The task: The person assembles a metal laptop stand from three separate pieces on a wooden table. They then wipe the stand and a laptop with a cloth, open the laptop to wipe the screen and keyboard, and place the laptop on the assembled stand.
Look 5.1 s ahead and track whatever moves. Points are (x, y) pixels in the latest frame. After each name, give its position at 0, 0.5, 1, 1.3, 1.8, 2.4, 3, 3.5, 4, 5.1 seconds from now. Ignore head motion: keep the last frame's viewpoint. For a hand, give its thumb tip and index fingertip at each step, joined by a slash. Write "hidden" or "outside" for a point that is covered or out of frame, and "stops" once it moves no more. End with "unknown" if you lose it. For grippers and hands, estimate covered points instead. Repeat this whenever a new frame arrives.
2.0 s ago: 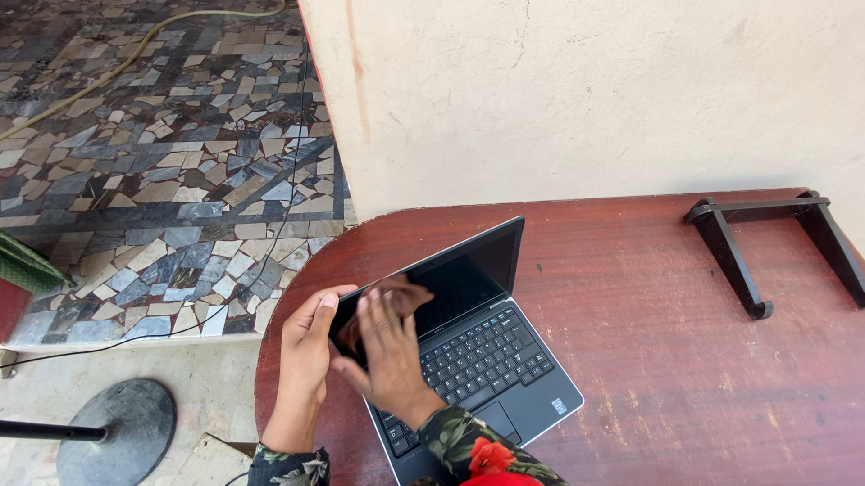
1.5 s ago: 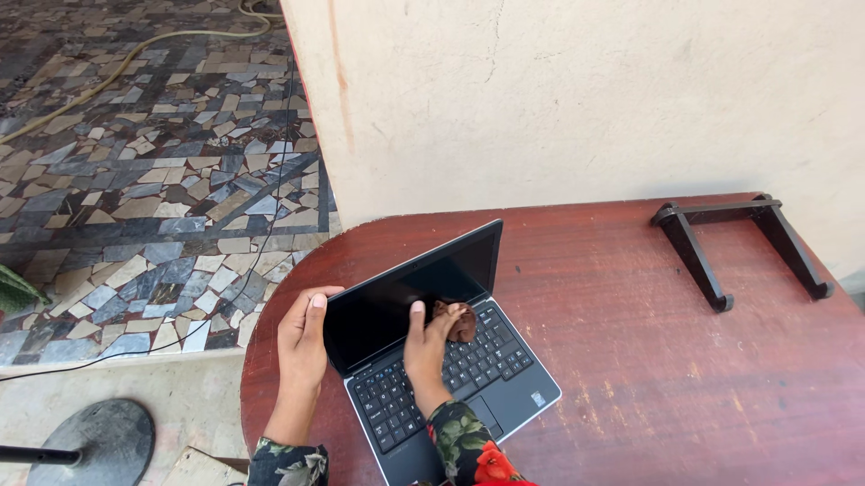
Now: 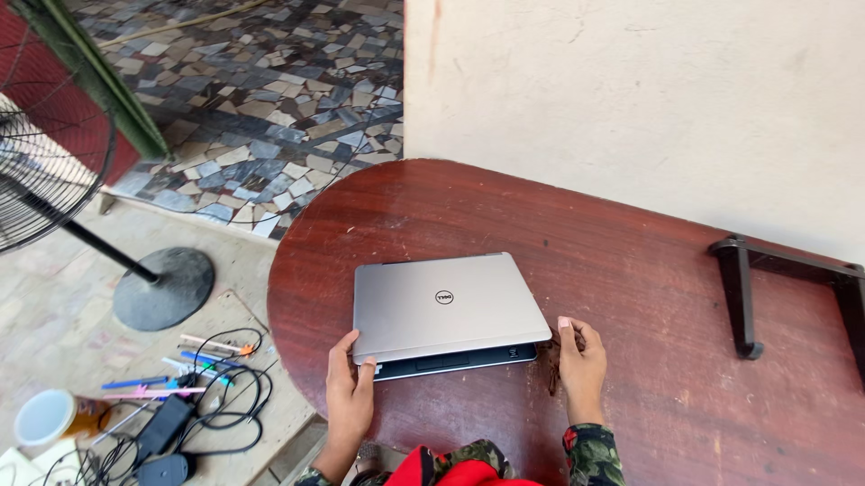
silver Dell laptop: (446, 311) (439, 303) (440, 310) (446, 308) (448, 309) (456, 311) (466, 358) (474, 324) (477, 340) (490, 346)
brown cloth: (553, 359) (530, 334) (541, 372) (552, 385) (542, 381) (537, 405) hidden hidden (599, 328) (426, 284)
left hand: (369, 358)/(355, 333) (372, 365)/(364, 338) (366, 333)/(368, 338) (370, 326)/(377, 336) (384, 329)/(383, 335) (393, 333)/(393, 322) (403, 316)/(414, 292) (368, 275)/(407, 298) (407, 341)/(425, 329) (410, 332)/(424, 321)
right hand: (562, 321)/(564, 321) (516, 325)/(531, 314) (536, 326)/(524, 332) (546, 344)/(531, 332) (540, 341)/(527, 338) (523, 363)/(516, 364) (540, 330)/(523, 330) (573, 308)/(556, 311) (635, 303)/(633, 300) (419, 325)/(419, 298)

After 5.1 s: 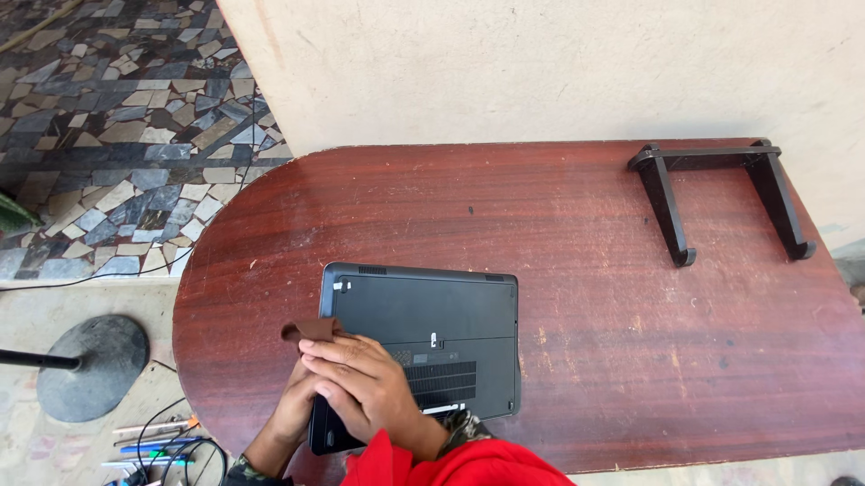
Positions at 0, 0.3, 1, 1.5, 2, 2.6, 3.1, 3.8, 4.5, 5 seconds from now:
silver Dell laptop: (422, 348) (422, 352) (420, 358) (426, 363) (432, 358) (415, 333) (400, 311) (398, 321) (407, 343) (407, 331)
brown cloth: (311, 332) (334, 356) (426, 336) (506, 390) (360, 440) (476, 433) (484, 400) (527, 366) (516, 323) (510, 299)
left hand: (330, 369)/(346, 346) (331, 386)/(347, 354) (349, 373)/(357, 359) (351, 386)/(357, 368) (359, 379)/(365, 364) (335, 395)/(339, 352) (311, 399)/(316, 353) (300, 390)/(295, 340) (298, 310)/(305, 308) (331, 324)/(342, 313)
right hand: (315, 385)/(309, 350) (339, 421)/(333, 365) (409, 419)/(426, 354) (509, 424)/(502, 409) (370, 482)/(363, 473) (453, 404)/(457, 383) (467, 369)/(471, 360) (565, 292)/(515, 319) (518, 265)/(494, 276) (518, 269)/(522, 260)

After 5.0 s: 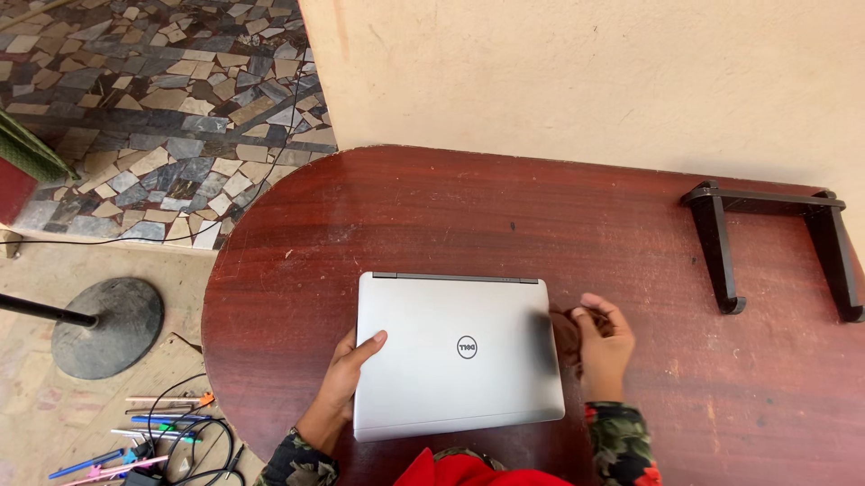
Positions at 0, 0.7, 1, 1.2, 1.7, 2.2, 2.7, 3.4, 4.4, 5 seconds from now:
silver Dell laptop: (457, 354) (454, 351) (455, 346) (463, 346) (459, 362) (466, 364) (470, 367) (466, 358) (572, 408) (720, 459)
brown cloth: (566, 337) (445, 298) (496, 335) (381, 356) (534, 309) (369, 346) (383, 320) (552, 373) hidden hidden
left hand: (382, 334)/(391, 322) (363, 316)/(383, 319) (362, 315)/(380, 318) (359, 309)/(385, 319) (355, 311)/(375, 317) (346, 313)/(373, 322) (346, 312)/(371, 308) (372, 314)/(366, 307) unknown
right hand: (581, 308)/(585, 299) (432, 313)/(437, 282) (450, 380)/(493, 324) (360, 427)/(377, 350) (487, 324)/(538, 290) (359, 388)/(361, 342) (375, 349)/(375, 309) (535, 378)/(566, 366) (597, 374)/(585, 380) (761, 448)/(737, 445)

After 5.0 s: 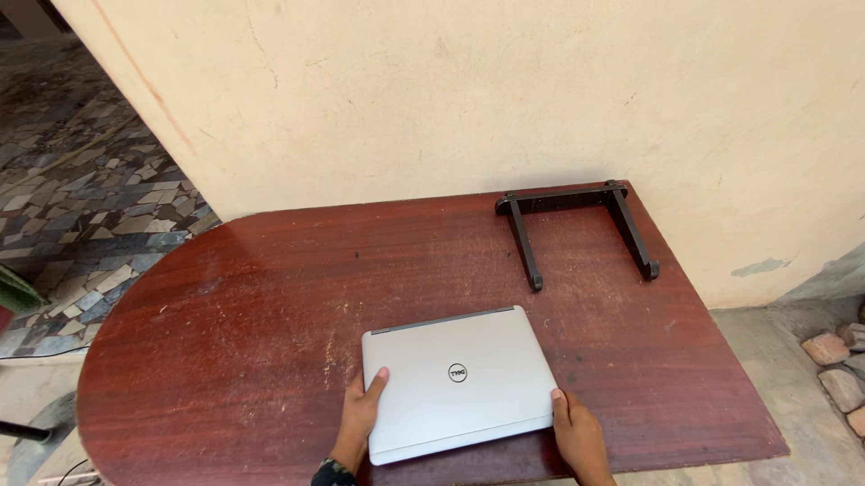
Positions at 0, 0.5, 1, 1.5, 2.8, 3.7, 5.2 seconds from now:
silver Dell laptop: (458, 382) (457, 391) (497, 352) (497, 352) (497, 352) (460, 377) (601, 223)
brown cloth: hidden hidden (657, 306) (662, 264) (687, 298) (545, 380) (683, 260)
black metal laptop stand: (576, 225) (576, 225) (576, 225) (578, 215) (591, 292) stops
left hand: (383, 367)/(386, 368) (388, 357)/(368, 366) (437, 316)/(413, 323) (547, 276)/(544, 265) (544, 311)/(529, 290) (373, 392)/(356, 420) (529, 242)/(510, 262)
right hand: (557, 386)/(554, 393) (549, 400)/(557, 422) (645, 298)/(656, 306) (645, 259)/(664, 262) (658, 296)/(678, 295) (523, 380)/(530, 388) (648, 232)/(651, 243)

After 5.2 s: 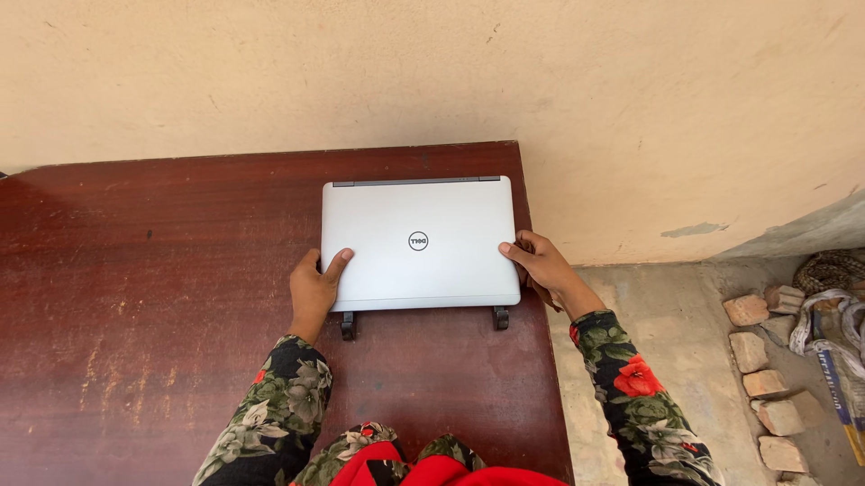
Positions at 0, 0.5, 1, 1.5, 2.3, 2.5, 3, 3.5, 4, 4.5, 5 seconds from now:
silver Dell laptop: (419, 244) (420, 249) (418, 250) (418, 250) (423, 256) (329, 245) stops
brown cloth: (538, 283) (536, 287) (529, 296) (527, 307) (533, 281) (550, 306) (474, 383) outside (137, 481) (42, 428) outside
left hand: (352, 253)/(332, 275) (353, 257)/(334, 278) (346, 257)/(335, 277) (344, 260)/(333, 280) (348, 294)/(315, 275) (355, 335)/(319, 315) (362, 437)/(338, 417) outside outside (43, 440)/(28, 415) (13, 442)/outside
right hand: (501, 245)/(509, 256) (503, 251)/(509, 262) (502, 255)/(501, 259) (502, 265)/(503, 251) (508, 270)/(509, 278) (523, 296)/(534, 309) (423, 424)/(445, 373) outside/(221, 484) outside/(118, 459) (76, 420)/(91, 379) (159, 347)/(156, 332)

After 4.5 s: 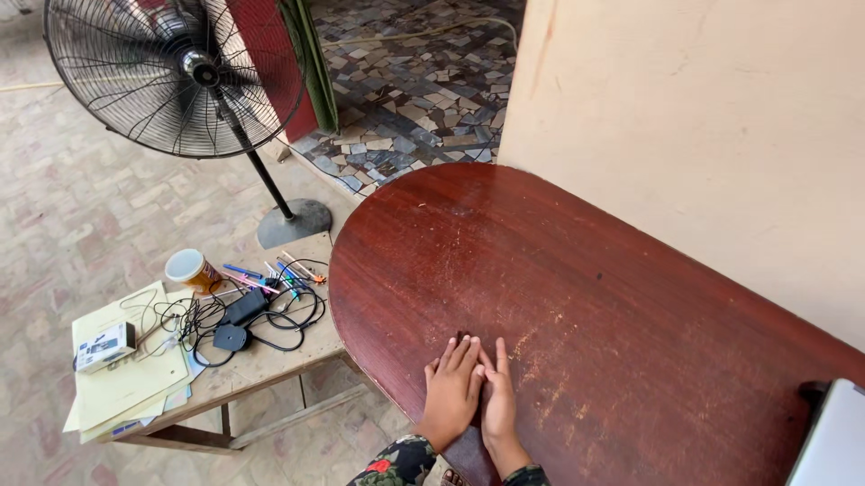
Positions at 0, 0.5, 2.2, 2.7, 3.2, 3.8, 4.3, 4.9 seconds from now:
brown cloth: (466, 354) (417, 339) (496, 194) (461, 298) (465, 301) (391, 188) (633, 310) (567, 341)
left hand: (479, 371)/(471, 340) (427, 341)/(411, 301) (502, 186)/(496, 157) (469, 290)/(461, 258) (461, 334)/(464, 287) (376, 271)/(362, 231) (386, 278)/(392, 261) (379, 289)/(388, 276)
right hand: (490, 368)/(499, 338) (540, 346)/(541, 331) unknown

